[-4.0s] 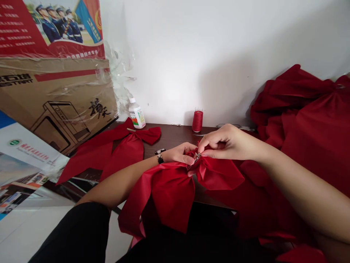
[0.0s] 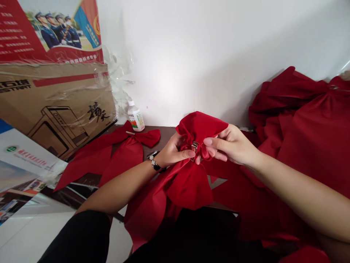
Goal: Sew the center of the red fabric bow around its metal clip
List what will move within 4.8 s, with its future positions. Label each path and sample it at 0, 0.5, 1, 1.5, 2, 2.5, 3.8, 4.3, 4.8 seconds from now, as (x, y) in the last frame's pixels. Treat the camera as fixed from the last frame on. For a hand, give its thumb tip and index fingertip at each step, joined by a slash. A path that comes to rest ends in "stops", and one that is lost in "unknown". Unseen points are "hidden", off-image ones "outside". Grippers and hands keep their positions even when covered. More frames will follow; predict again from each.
red fabric bow with metal clip: (193, 152) (191, 151) (192, 150) (192, 149) (192, 149) (190, 145) stops
sewing needle with red thread: hidden (215, 141) (198, 146) (199, 147) (198, 145) (200, 134) (239, 148) (265, 144) (231, 141)
left hand: (198, 155)/(199, 141) (194, 151)/(196, 133) (196, 155)/(196, 131) (196, 150)/(195, 132) (197, 149)/(197, 133) (192, 146)/(191, 130) (195, 151)/(196, 138) (194, 147)/(197, 135) (193, 145)/(197, 129)
right hand: (202, 144)/(213, 157) (217, 142)/(221, 146) (204, 146)/(203, 147) (203, 144)/(203, 146) (205, 147)/(205, 152) (209, 138)/(204, 135) (238, 139)/(223, 130) (265, 140)/(249, 133) (241, 123)/(237, 124)

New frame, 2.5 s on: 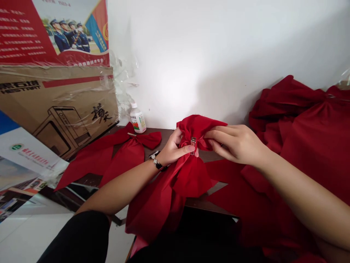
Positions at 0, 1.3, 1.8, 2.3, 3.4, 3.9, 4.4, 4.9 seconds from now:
red fabric bow with metal clip: (192, 148) (195, 151) (195, 150) (194, 149) (195, 149) (198, 153) (199, 154) (196, 152)
sewing needle with red thread: (202, 137) (241, 152) (266, 149) (233, 145) (203, 140) hidden hidden hidden
left hand: (195, 149)/(194, 133) (198, 154)/(198, 141) (196, 150)/(199, 138) (196, 148)/(200, 132) (197, 148)/(202, 134) (201, 155)/(208, 137) (201, 156)/(206, 141) (198, 151)/(204, 143)
right hand: (211, 141)/(206, 138) (240, 143)/(225, 134) (266, 145)/(250, 137) (243, 128)/(239, 129) (204, 140)/(201, 137) (207, 142)/(208, 146) (211, 152)/(211, 150) (207, 147)/(211, 146)

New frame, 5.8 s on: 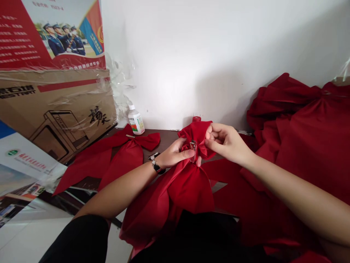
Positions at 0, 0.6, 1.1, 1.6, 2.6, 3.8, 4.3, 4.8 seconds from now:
left hand: (196, 152)/(201, 147) (198, 154)/(205, 144) (198, 157)/(201, 148) (198, 157)/(200, 150) (196, 154)/(202, 148) (197, 146)/(195, 143) (197, 146)/(194, 143) (199, 149)/(196, 147)
right hand: (202, 143)/(209, 144) (202, 155)/(197, 153) (205, 156)/(200, 158) (206, 158)/(198, 157) (199, 145)/(203, 146) unknown

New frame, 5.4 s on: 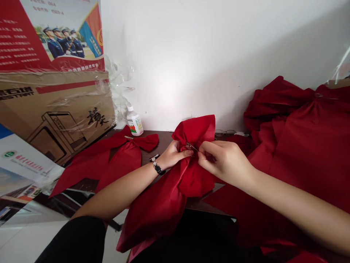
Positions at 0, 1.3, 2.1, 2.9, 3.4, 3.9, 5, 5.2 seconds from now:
red fabric bow with metal clip: (188, 151) (191, 152) (189, 152) (192, 158) (194, 159) (193, 152) (190, 152) (190, 152)
left hand: (195, 151)/(195, 145) (197, 152)/(192, 146) (196, 154)/(192, 148) (197, 163)/(196, 154) (198, 164)/(197, 155) (198, 153)/(196, 145) (196, 152)/(192, 143) (198, 153)/(192, 143)
right hand: (202, 153)/(206, 159) (202, 153)/(206, 162) (194, 156)/(199, 155) (198, 146)/(203, 150) (197, 150)/(207, 153) (206, 138)/(203, 141) (199, 150)/(199, 152) (200, 152)/(199, 153)

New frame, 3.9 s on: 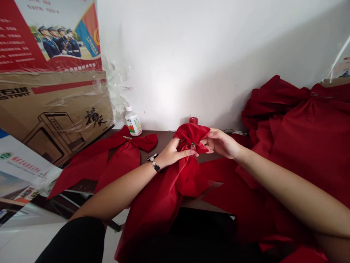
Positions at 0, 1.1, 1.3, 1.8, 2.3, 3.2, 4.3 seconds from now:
left hand: (196, 152)/(194, 144) (195, 151)/(191, 142) (196, 152)/(190, 143) (195, 152)/(189, 144) (194, 152)/(189, 142) (194, 150)/(189, 141) (197, 162)/(196, 153)
right hand: (204, 137)/(202, 141) (198, 149)/(197, 151) (198, 151)/(198, 152) (198, 156)/(201, 157) (197, 155)/(202, 160) (195, 149)/(199, 155) (198, 151)/(207, 152)

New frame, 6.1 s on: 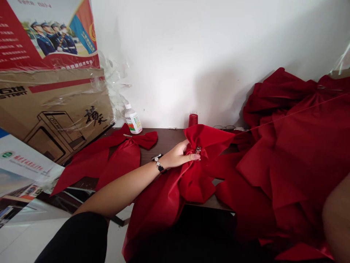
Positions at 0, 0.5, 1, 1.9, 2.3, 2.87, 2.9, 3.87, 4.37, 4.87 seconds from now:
red fabric bow with metal clip: (196, 154) (188, 145) (188, 147) (190, 150) (189, 147) (188, 146) (188, 146) (189, 148) (191, 148) (188, 148)
sewing needle with red thread: hidden (202, 133) (197, 137) (198, 139) (197, 137) (196, 139) (196, 139) (194, 143) stops
left hand: (201, 157)/(200, 145) (194, 144)/(191, 140) (194, 147)/(191, 143) (195, 150)/(193, 150) (194, 146)/(192, 145) (194, 145)/(189, 138) (194, 146)/(189, 138) (197, 147)/(192, 141) (196, 146)/(191, 140) (193, 147)/(191, 139)

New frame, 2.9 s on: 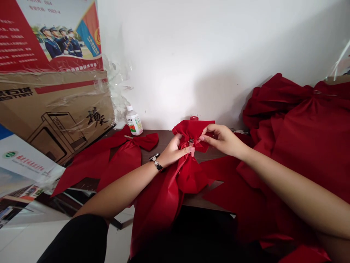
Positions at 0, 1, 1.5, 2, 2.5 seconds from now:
right hand: (199, 138)/(201, 140) (204, 143)/(203, 147) unknown

